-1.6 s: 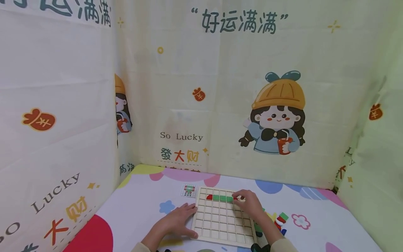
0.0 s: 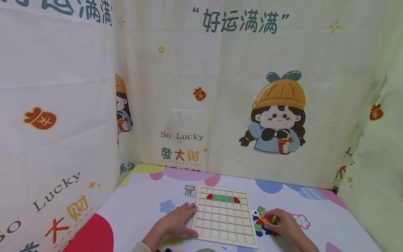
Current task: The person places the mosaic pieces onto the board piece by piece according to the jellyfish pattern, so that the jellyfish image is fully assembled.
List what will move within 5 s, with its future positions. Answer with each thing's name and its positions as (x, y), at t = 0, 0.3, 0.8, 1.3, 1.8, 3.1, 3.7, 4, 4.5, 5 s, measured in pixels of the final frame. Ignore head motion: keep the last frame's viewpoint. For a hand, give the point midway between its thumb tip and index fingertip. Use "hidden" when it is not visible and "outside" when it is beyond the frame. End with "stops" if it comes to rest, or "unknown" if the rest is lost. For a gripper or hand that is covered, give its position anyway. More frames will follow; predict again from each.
orange square mosaic piece: (264, 215) (264, 215) (256, 214) (244, 207) (238, 206) stops
right hand: (264, 224) (265, 224) (256, 218) (244, 211) (238, 210) (253, 211) (260, 215) (257, 215) stops

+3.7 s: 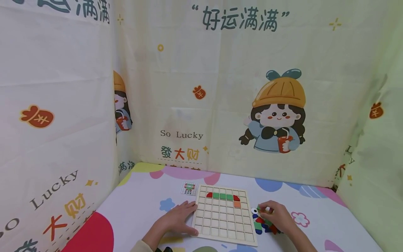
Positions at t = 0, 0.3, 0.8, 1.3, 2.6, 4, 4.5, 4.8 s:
white eye mosaic piece: (254, 211) (255, 210) (254, 210) (255, 209) (240, 205) (234, 203) (229, 203) (229, 203)
right hand: (260, 214) (256, 214) (255, 214) (253, 213) (240, 208) (234, 206) (230, 206) (230, 206)

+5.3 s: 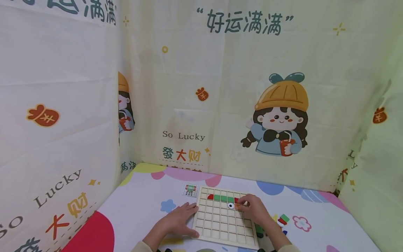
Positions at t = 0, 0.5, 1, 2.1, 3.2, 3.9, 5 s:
white eye mosaic piece: hidden hidden hidden (278, 222) (262, 213) (244, 207) (239, 207)
right hand: (238, 208) (251, 210) (266, 215) (279, 226) (264, 214) (246, 207) (240, 210)

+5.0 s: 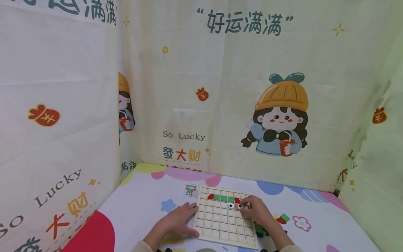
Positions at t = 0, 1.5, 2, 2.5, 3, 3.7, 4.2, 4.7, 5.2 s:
white eye mosaic piece: (239, 206) (221, 204) (217, 203) stops
right hand: (240, 210) (221, 208) (218, 207) (216, 207) (221, 206) (241, 207) (261, 212) (266, 217) (264, 214)

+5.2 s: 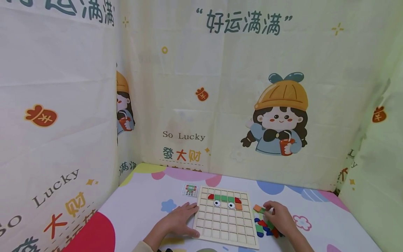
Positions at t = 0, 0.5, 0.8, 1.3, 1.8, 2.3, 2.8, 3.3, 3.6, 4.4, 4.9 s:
orange square mosaic piece: (258, 208) (256, 208) (256, 208) (249, 206) (239, 206) (235, 205) (226, 203) (221, 201) (216, 201) (209, 203) (209, 202)
right hand: (265, 214) (257, 212) (256, 212) (249, 210) (239, 211) (235, 209) (228, 206) (221, 205) (216, 206) (209, 207) (216, 206)

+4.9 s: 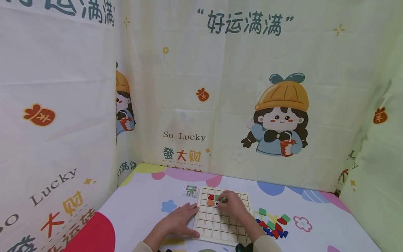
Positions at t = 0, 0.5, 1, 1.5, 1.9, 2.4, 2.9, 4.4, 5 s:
red mosaic piece: (282, 221) (282, 221) (282, 221) (282, 221) (282, 220) (280, 218) (275, 216) (254, 211) (243, 213)
right hand: (217, 206) (233, 207) (259, 214) (284, 225) (285, 225) (280, 223) (274, 221) (251, 216) (239, 218)

